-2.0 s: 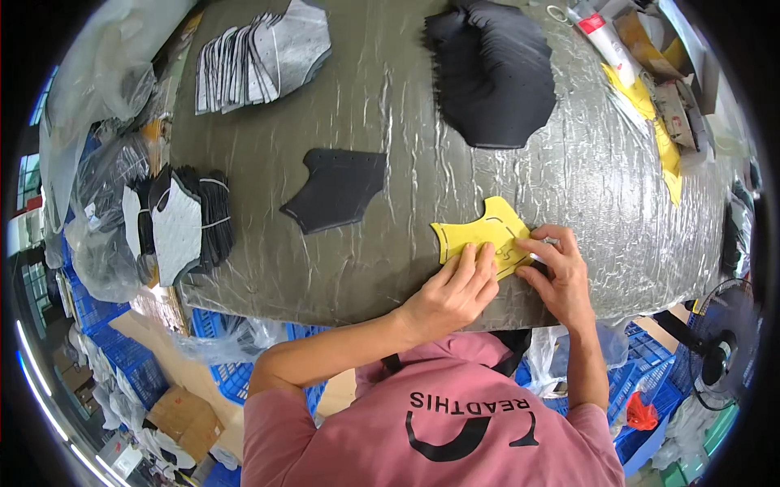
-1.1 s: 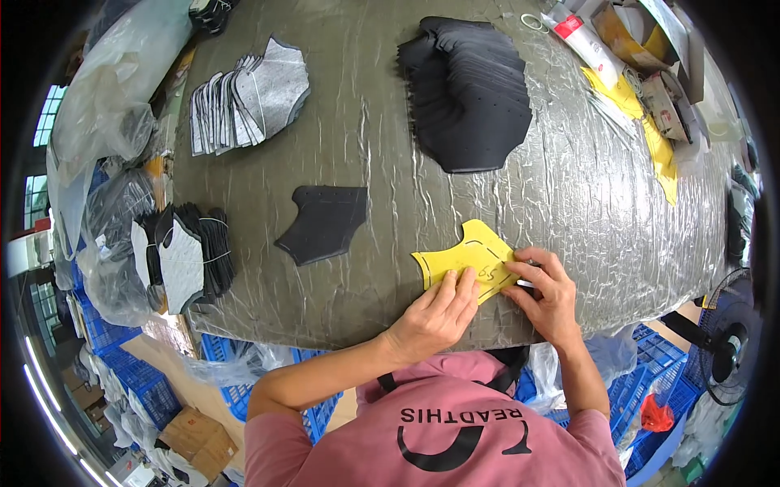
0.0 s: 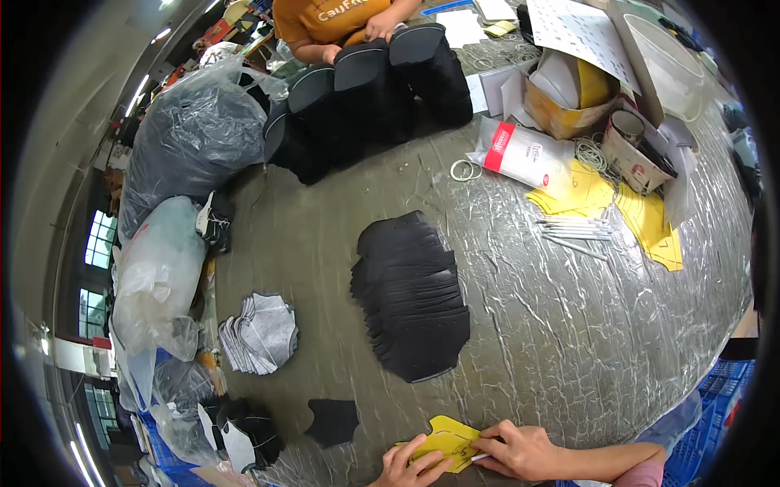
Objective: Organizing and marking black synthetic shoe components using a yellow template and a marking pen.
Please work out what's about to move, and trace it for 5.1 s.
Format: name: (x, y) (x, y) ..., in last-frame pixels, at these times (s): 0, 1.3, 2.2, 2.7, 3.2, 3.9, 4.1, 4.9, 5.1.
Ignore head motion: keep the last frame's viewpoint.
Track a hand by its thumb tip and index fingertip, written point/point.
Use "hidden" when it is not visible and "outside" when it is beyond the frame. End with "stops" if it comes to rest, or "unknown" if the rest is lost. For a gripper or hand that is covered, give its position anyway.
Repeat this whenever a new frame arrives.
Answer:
yellow template: (448, 442) (465, 435) (452, 431) (460, 432) (437, 435) (437, 437) (441, 438) (454, 436) (454, 434)
white marking pen: (480, 457) hidden (495, 442) (472, 436) (422, 453) (420, 447) (418, 439) (461, 429) (482, 431)
left hand: (434, 473)/(447, 461) (446, 464)/(456, 452) (450, 470)/(454, 451) (462, 470)/(458, 455) (469, 471)/(470, 452) (466, 471)/(461, 457) (465, 471)/(461, 457) (454, 468)/(453, 459) (451, 468)/(451, 459)
right hand: (480, 461)/(479, 444) (465, 410)/(450, 383) (490, 453)/(483, 436) (457, 435)/(452, 430) (416, 460)/(419, 456) (413, 452)/(415, 446) (411, 446)/(413, 442) (457, 426)/(457, 428) (482, 426)/(479, 430)

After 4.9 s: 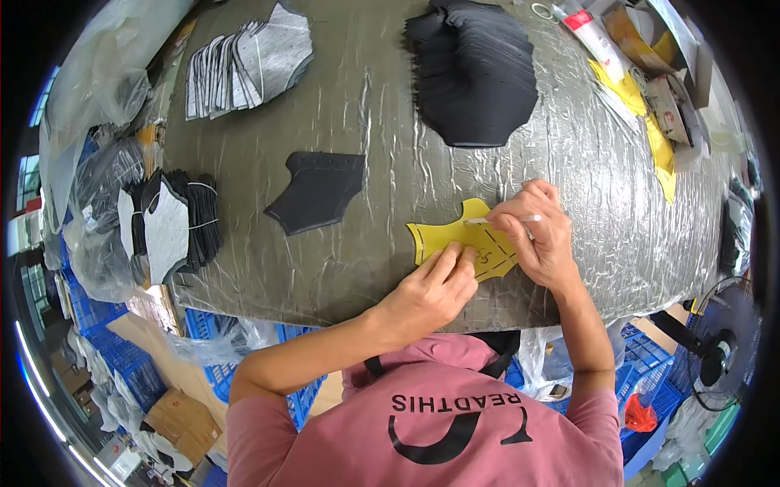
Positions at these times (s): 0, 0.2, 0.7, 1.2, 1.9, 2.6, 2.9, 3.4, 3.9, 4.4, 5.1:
yellow template: (464, 241) (465, 239) (461, 241) (462, 241) (465, 238) (595, 129) (577, 124) (588, 118) (566, 119) (557, 119) (578, 116)
white marking pen: (502, 219) (520, 231) (540, 272) (509, 290) (543, 236) (563, 199) (569, 186) (574, 178) (572, 181) stops
black shoe piece: hidden hidden hidden hidden hidden (479, 246) (472, 255) (309, 190) (321, 173) (304, 174) (306, 173)
left hand: (455, 287)/(459, 272) (451, 286)/(455, 272) (443, 286)/(459, 267) (443, 284)/(459, 264) (442, 286)/(460, 262) (422, 248)/(434, 211) (412, 254)/(419, 237) (274, 221)/(260, 202) (303, 217)/(292, 163) (352, 180)/(341, 143) outside
right hand: (499, 214)/(499, 217) (520, 225)/(519, 227) (536, 268)/(540, 269) (500, 286)/(505, 285) (544, 238)/(545, 235) (609, 154)/(600, 136) (590, 142)/(580, 128) (594, 138)/(585, 121) (588, 136)/(577, 122) (586, 136)/(575, 124) (604, 150)/(593, 135)

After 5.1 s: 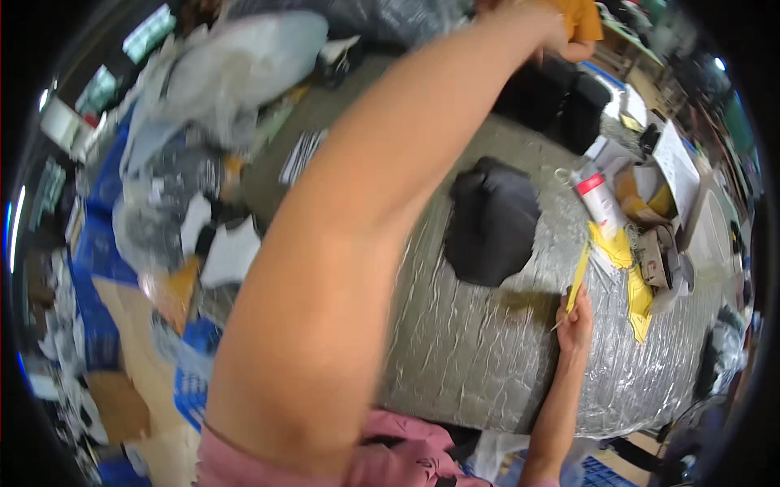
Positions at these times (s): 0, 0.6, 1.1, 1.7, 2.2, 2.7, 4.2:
yellow template: (578, 278) (563, 275) (560, 269) hidden (541, 298) (562, 119) (579, 285)
left hand: (538, 128)/(536, 118) (478, 323)/(486, 325) (481, 320)/(487, 321) (474, 318)/(479, 319) (485, 328)/(492, 327) (499, 336)/(505, 333) (482, 332)/(490, 330)
right hand: (591, 304)/(586, 293) (574, 292)/(571, 283) (575, 288)/(571, 279) unknown

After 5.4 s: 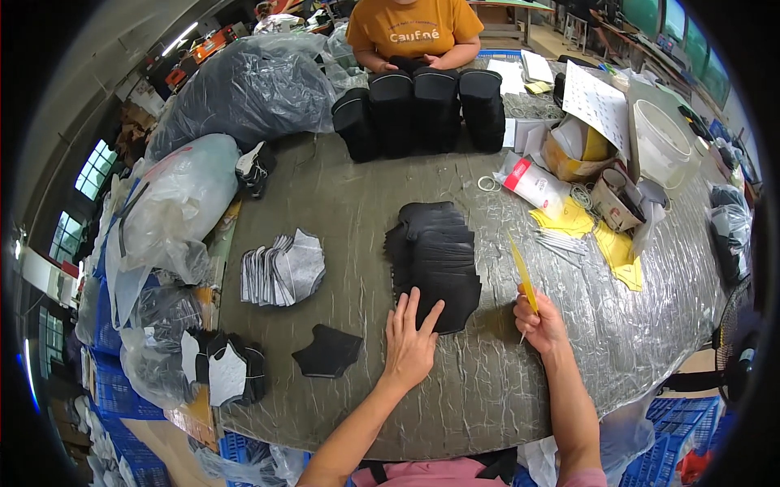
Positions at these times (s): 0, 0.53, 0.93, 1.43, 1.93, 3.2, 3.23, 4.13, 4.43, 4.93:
yellow template: (524, 275) (520, 283) (522, 276) (524, 264) (651, 166) (529, 317) (529, 317) (513, 336) (510, 339) (460, 396)
white marking pen: (523, 335) (523, 337) (523, 336) (531, 331) hidden (549, 352) (549, 352) (551, 319) (550, 320) (498, 365)
black shoe piece: (444, 304) (445, 317) (438, 327) (445, 322) (445, 322) (439, 327) (439, 327) (451, 384) (452, 383) (437, 368)
left hand: (433, 336)/(439, 301) (455, 310)/(453, 271) (425, 363)/(438, 334) (423, 352)/(436, 332) (413, 355)/(427, 335) (418, 357)/(410, 323) (418, 357)/(411, 323) (415, 398)/(417, 386) (422, 402)/(419, 385) (428, 416)/(429, 389)
right hand: (529, 293)/(520, 289) (529, 295)/(520, 292) (530, 293)/(520, 289) (541, 288)/(533, 282) (674, 184)/(670, 187) (545, 317)/(538, 314) (546, 317)/(538, 315) (538, 324)/(530, 323) (538, 327)/(529, 325) (489, 375)/(483, 371)

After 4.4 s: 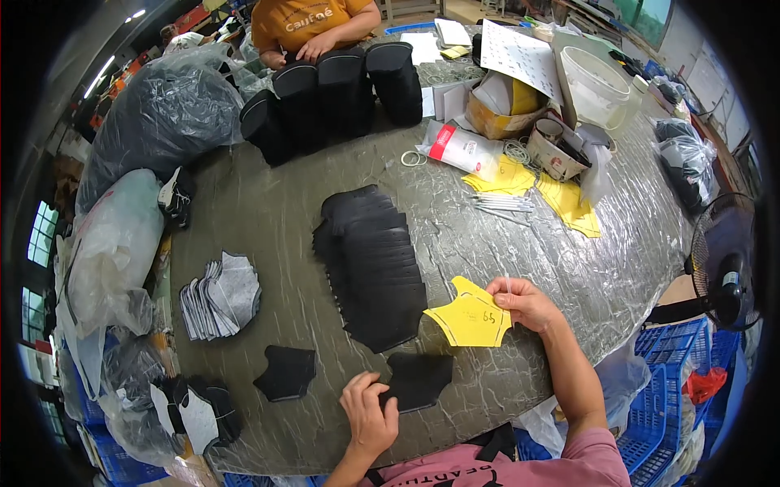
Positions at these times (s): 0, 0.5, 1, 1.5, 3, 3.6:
yellow template: (469, 317) (432, 386) (425, 385) (421, 377) (418, 383) (417, 383)
white marking pen: (508, 287) (464, 346) (454, 355) (451, 348) (449, 371) (452, 378)
black shoe piece: (417, 380) (398, 367) (394, 370) hidden hidden hidden
left hand: (395, 401)/(386, 385) (406, 413)/(398, 386) (396, 421)/(395, 393) (406, 420)/(401, 395) (401, 419)/(407, 397) (404, 418)/(408, 398)
right hand: (497, 297)/(486, 297) (456, 359)/(450, 355) (449, 366)/(447, 357) (445, 354)/(443, 347) (455, 390)/(439, 370) (452, 390)/(440, 373)

